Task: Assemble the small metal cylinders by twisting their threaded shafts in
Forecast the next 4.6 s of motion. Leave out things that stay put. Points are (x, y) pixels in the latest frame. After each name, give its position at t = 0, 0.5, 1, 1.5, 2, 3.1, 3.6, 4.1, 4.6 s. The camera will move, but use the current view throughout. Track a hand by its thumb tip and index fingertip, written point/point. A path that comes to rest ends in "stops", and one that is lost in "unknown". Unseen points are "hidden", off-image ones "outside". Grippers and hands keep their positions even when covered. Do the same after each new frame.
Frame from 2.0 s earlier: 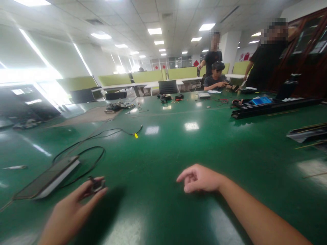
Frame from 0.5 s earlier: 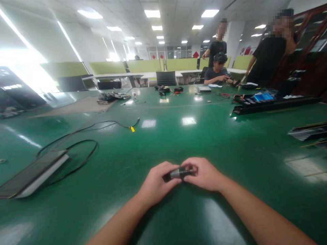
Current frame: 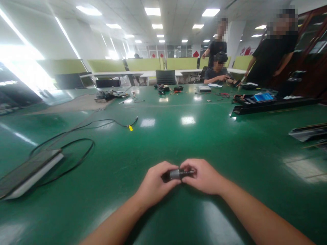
right hand: (186, 181)/(180, 174) (184, 180)/(181, 178) (184, 179)/(181, 179) (184, 180)/(182, 180) (185, 181)/(183, 181) (185, 180)/(183, 180) (185, 180)/(184, 179) (186, 178)/(185, 177) (187, 177)/(186, 176)

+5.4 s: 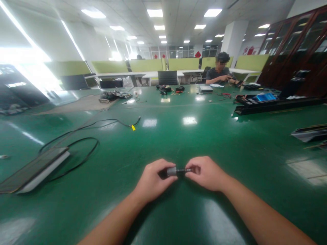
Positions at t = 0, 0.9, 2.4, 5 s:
small metal cylinder with black threaded shaft: (175, 171) (175, 171) (174, 170) (11, 239)
left hand: (176, 177)/(176, 169) (175, 176)/(175, 168) (174, 175)/(174, 167) (140, 191)/(141, 171)

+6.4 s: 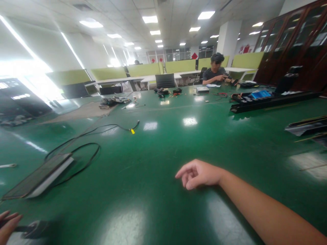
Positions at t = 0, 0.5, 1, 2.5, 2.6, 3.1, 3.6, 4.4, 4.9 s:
right hand: (187, 191)/(176, 179) (187, 192)/(176, 180) (186, 188)/(178, 179) (187, 178)/(181, 172) (186, 178)/(181, 173) (184, 178)/(181, 177) (186, 181)/(183, 180) stops

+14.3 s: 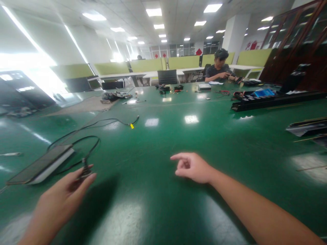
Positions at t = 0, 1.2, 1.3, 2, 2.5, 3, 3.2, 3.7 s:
small metal cylinder with black threaded shaft: (85, 172) (172, 163) stops
left hand: (95, 172)/(93, 167) (173, 169)/(175, 160) stops
right hand: (175, 174)/(170, 160) (181, 168)/(175, 158) (180, 169)/(175, 159) (178, 168)/(173, 161) (177, 168)/(174, 164) (177, 168)/(174, 166) stops

